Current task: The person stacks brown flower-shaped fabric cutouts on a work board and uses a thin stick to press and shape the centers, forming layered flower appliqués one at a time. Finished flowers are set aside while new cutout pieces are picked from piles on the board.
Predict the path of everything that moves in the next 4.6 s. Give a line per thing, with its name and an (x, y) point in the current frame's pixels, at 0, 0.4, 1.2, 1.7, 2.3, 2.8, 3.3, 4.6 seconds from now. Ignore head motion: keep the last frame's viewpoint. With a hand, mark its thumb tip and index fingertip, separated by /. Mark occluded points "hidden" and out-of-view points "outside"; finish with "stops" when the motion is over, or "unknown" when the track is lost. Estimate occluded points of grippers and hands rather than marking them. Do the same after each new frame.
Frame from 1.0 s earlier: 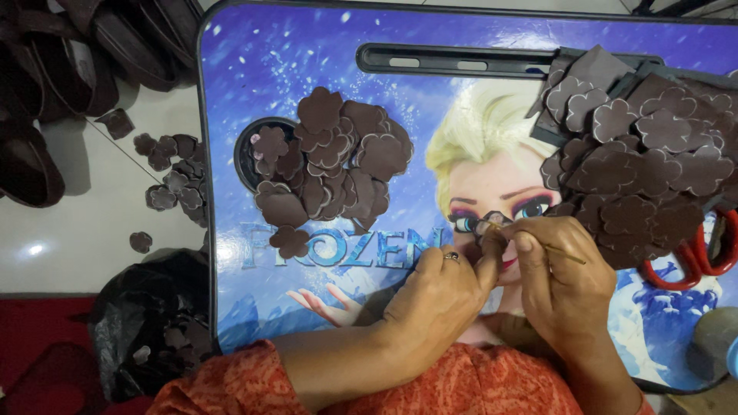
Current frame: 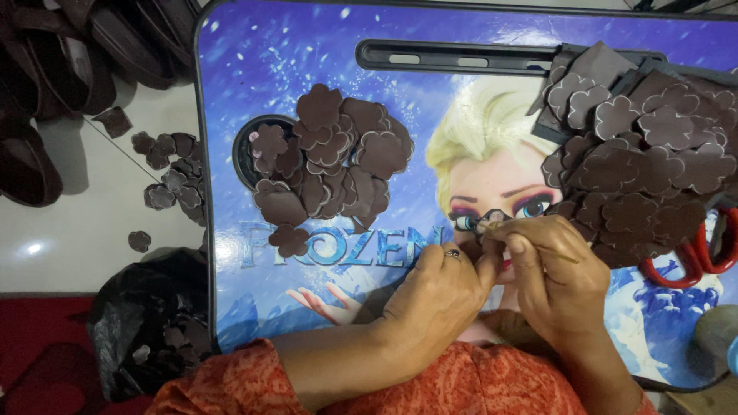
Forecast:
thin wooden stick: (547, 247) (555, 248) (561, 243) (559, 251) (564, 255) (565, 254) (560, 260) (534, 277)
left hand: (471, 276)/(478, 242) (475, 276)/(490, 225) (475, 296)/(481, 238) (473, 279)/(491, 225) (471, 277)/(494, 223) (472, 274)/(498, 222) (481, 254)/(500, 224) (475, 241)/(499, 229)
right hand: (514, 233)/(510, 230) (522, 227)/(521, 227) (530, 221)/(526, 220) (538, 231)/(535, 230) (541, 230)/(537, 238) (546, 234)/(541, 241) (537, 242)/(543, 257) (504, 256)/(507, 250)

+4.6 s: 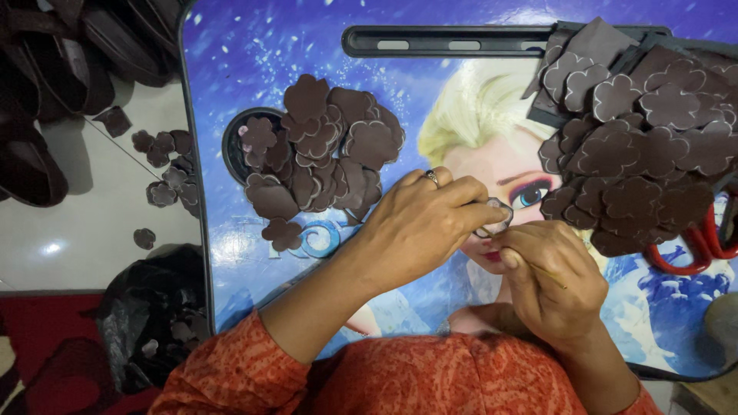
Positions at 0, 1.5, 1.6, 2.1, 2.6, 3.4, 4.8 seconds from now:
thin wooden stick: (535, 265) (551, 264) (549, 264) (548, 259) (562, 253) (578, 237) hidden
left hand: (474, 231)/(499, 217) (478, 232)/(502, 217) (480, 230)/(501, 219) (477, 234)/(500, 218) (476, 237)/(499, 220) (489, 240)/(501, 190) (482, 227)/(498, 209)
right hand: (504, 245)/(506, 238) (525, 241)/(522, 248) (524, 244)/(520, 248) (521, 237)/(523, 243) (539, 234)/(545, 252) (598, 233)/(572, 224) (561, 230)/(580, 207)

